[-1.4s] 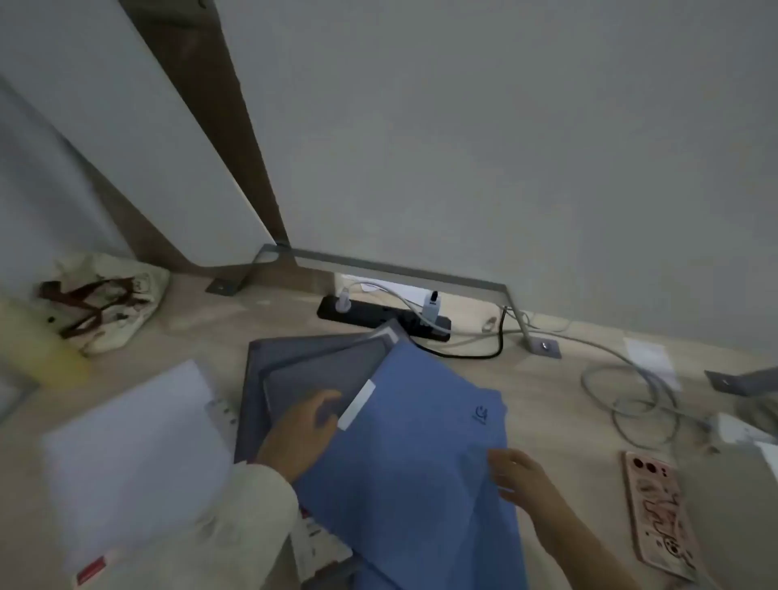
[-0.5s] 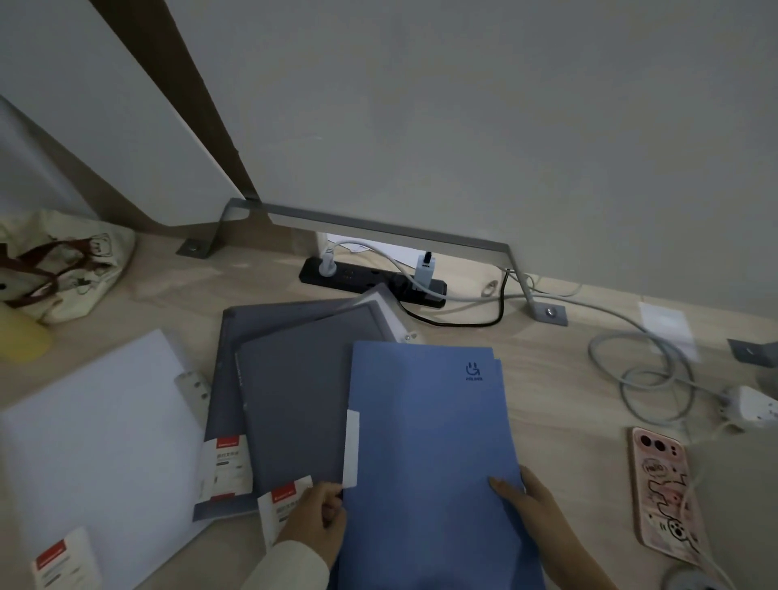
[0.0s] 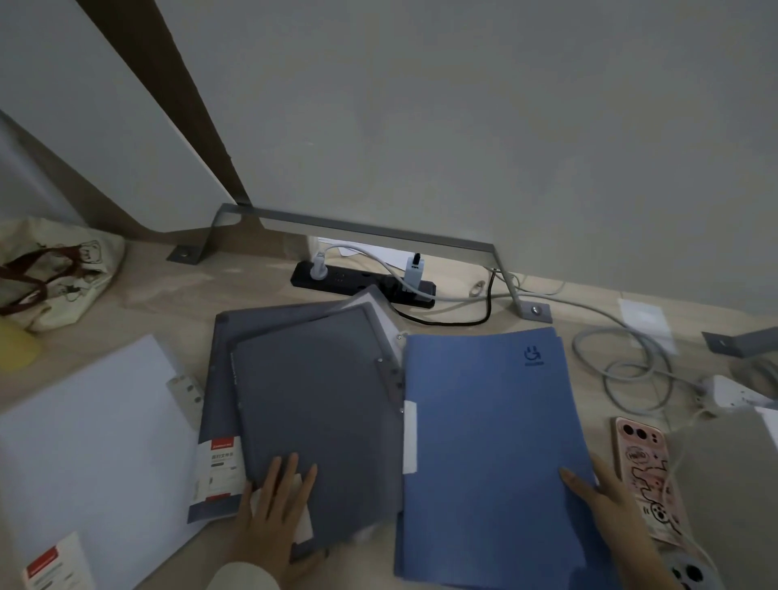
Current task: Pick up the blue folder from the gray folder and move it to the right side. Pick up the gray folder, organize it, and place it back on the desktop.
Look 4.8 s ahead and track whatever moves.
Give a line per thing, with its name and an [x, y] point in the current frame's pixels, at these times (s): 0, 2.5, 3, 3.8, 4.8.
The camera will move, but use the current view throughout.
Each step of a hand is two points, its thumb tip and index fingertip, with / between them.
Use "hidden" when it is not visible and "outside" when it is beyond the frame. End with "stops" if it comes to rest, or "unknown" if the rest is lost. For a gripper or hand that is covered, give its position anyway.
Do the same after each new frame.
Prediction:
blue folders: [492, 450] [512, 478] stops
gray folders: [316, 420] [304, 412] [308, 403] [282, 416] [163, 446]
left hand: [332, 544]/[314, 462] [379, 496]/[381, 516] [198, 439]/[177, 429] [219, 447]/[218, 469] [97, 495]/[106, 498]
right hand: [558, 471]/[557, 442] [545, 517]/[545, 491] [367, 446]/[393, 420] [341, 420]/[345, 428] [265, 453]/[300, 413]

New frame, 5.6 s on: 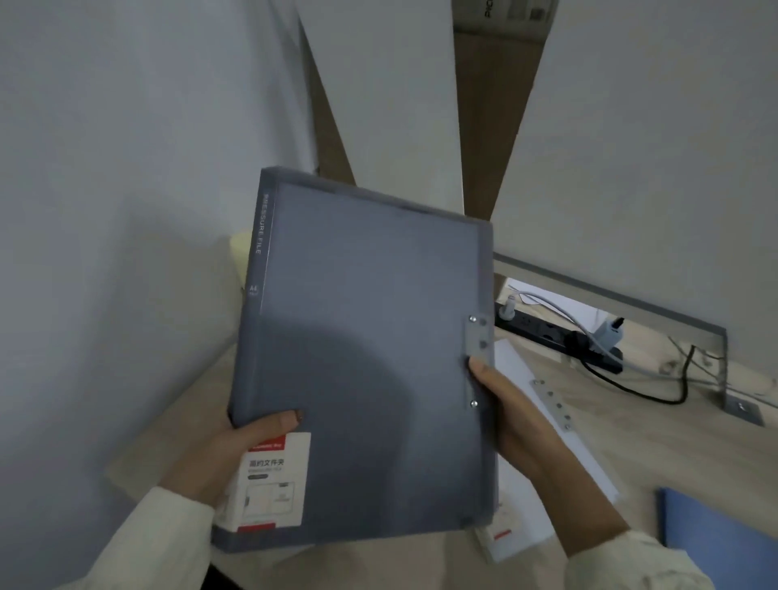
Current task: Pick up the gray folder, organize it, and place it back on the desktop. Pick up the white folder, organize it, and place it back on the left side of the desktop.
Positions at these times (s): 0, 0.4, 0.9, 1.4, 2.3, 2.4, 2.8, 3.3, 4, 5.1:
gray folders: [371, 359] [482, 451] [502, 540] [508, 546] [667, 565] [682, 566] [662, 575] [590, 531] [555, 540] [520, 447]
white translucent folder: [541, 450] [541, 450] [541, 450] [541, 450] [541, 450] [532, 417] [515, 413] [531, 348] [450, 397] [321, 423]
left hand: [321, 416]/[305, 410] [417, 489]/[370, 412] [404, 559]/[394, 518] [383, 549]/[377, 513] [494, 471]/[455, 479] [497, 458]/[454, 473] [480, 448]/[437, 459] [433, 351]/[425, 340] [366, 390]/[362, 384] [280, 439]/[272, 428]
right hand: [461, 367]/[438, 363] [537, 531]/[539, 470] outside/[580, 562] outside/[577, 572] outside outside outside [682, 566]/[635, 549] [617, 496]/[616, 512] [380, 420]/[399, 414]

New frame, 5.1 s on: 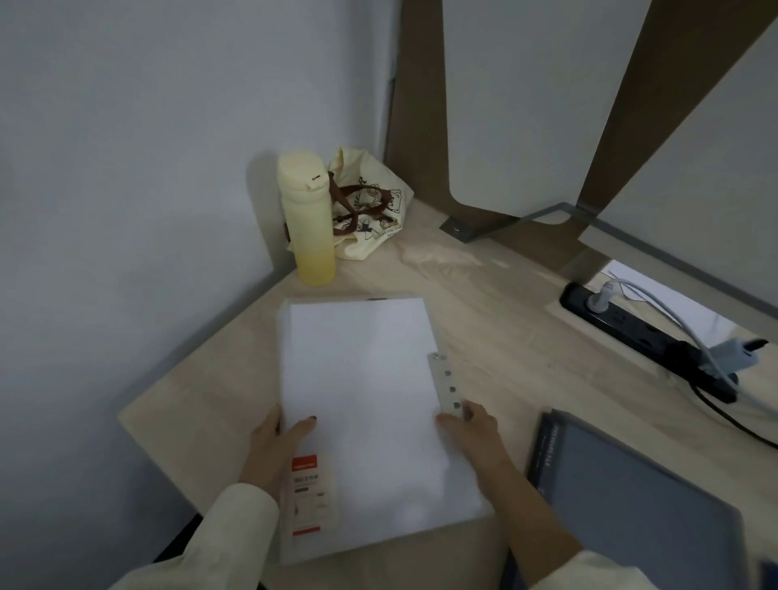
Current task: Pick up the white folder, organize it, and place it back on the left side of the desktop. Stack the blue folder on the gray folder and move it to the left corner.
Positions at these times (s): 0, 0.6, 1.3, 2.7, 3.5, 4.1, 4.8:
blue folders: [768, 577] [768, 577] [768, 577] [768, 577] [768, 577] outside outside
white translucent folder: [371, 420] [410, 364] [432, 383] [391, 440] [368, 418] stops
white translucent folder: hidden [407, 357] [445, 305] hidden hidden hidden hidden
left hand: [315, 418]/[306, 400] [349, 384]/[323, 369] [360, 427]/[334, 403] [345, 399]/[317, 387] outside outside outside
right hand: [434, 415]/[452, 406] [470, 397]/[479, 380] [510, 426]/[531, 380] [499, 481]/[494, 488] outside outside outside

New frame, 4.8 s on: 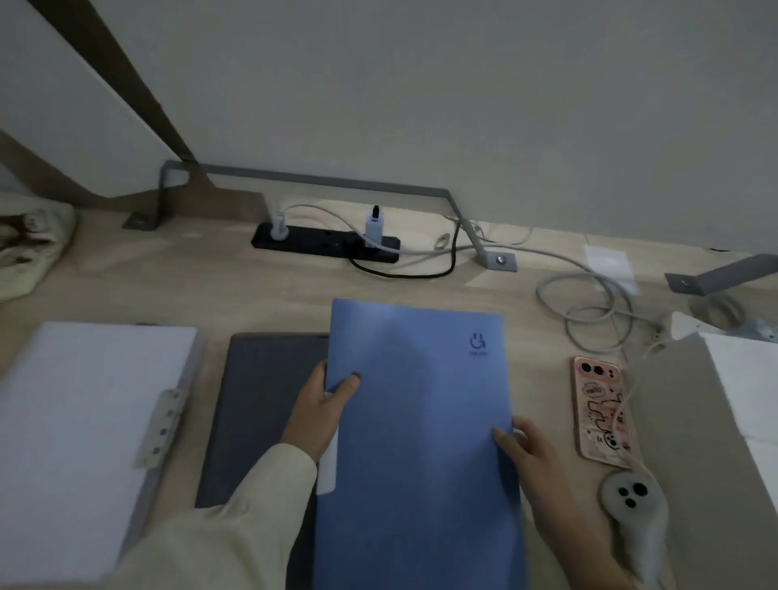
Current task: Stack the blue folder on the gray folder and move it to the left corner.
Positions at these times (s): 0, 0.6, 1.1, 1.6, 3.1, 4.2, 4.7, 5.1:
blue folders: [419, 438] [316, 442] [315, 440] [315, 440] [69, 435] [12, 374] [153, 432] [108, 351]
gray folders: [261, 414] [261, 414] [261, 414] [211, 389] outside outside [94, 381] [60, 305]
white translucent folder: [85, 438] [85, 438] [85, 438] [85, 438] hidden [17, 221] [169, 349] [141, 282]
white translucent folder: hidden hidden hidden hidden hidden outside [109, 322] [70, 259]
left hand: [358, 371]/[357, 356] [255, 388]/[237, 384] [253, 402]/[233, 413] [252, 424]/[242, 428] outside/[10, 410] outside unknown
right hand: [494, 432]/[489, 427] [382, 425]/[382, 424] [377, 435]/[412, 429] [376, 426]/[381, 434] [149, 406]/[170, 434] [100, 341]/[134, 314] [133, 568]/[158, 509] [142, 349]/[139, 313]

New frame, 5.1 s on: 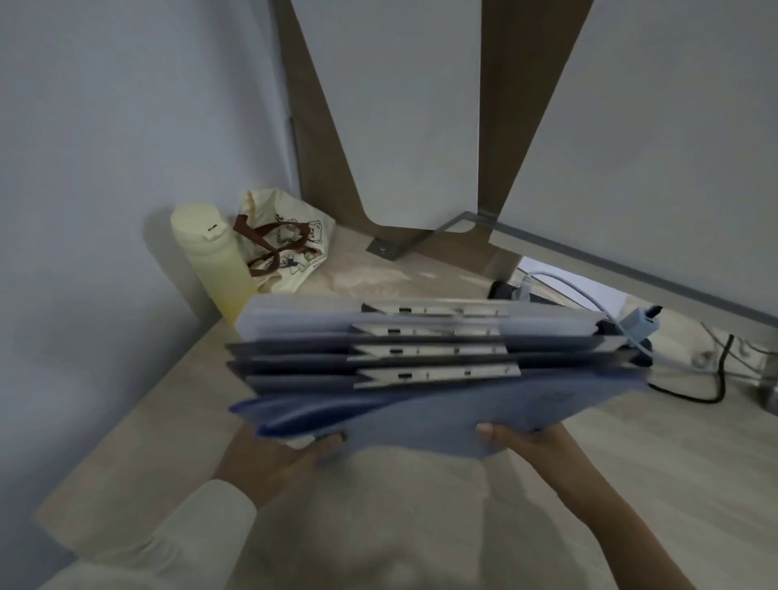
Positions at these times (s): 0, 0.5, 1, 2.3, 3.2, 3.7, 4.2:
blue folders: [432, 414] [385, 380] [364, 345] [370, 323] stops
right hand: [476, 428]/[480, 388] [431, 380]/[428, 372] [411, 337]/[411, 359] [427, 339]/[446, 327] [414, 336]/[449, 326] [422, 346]/[445, 330] [433, 341]/[442, 318]

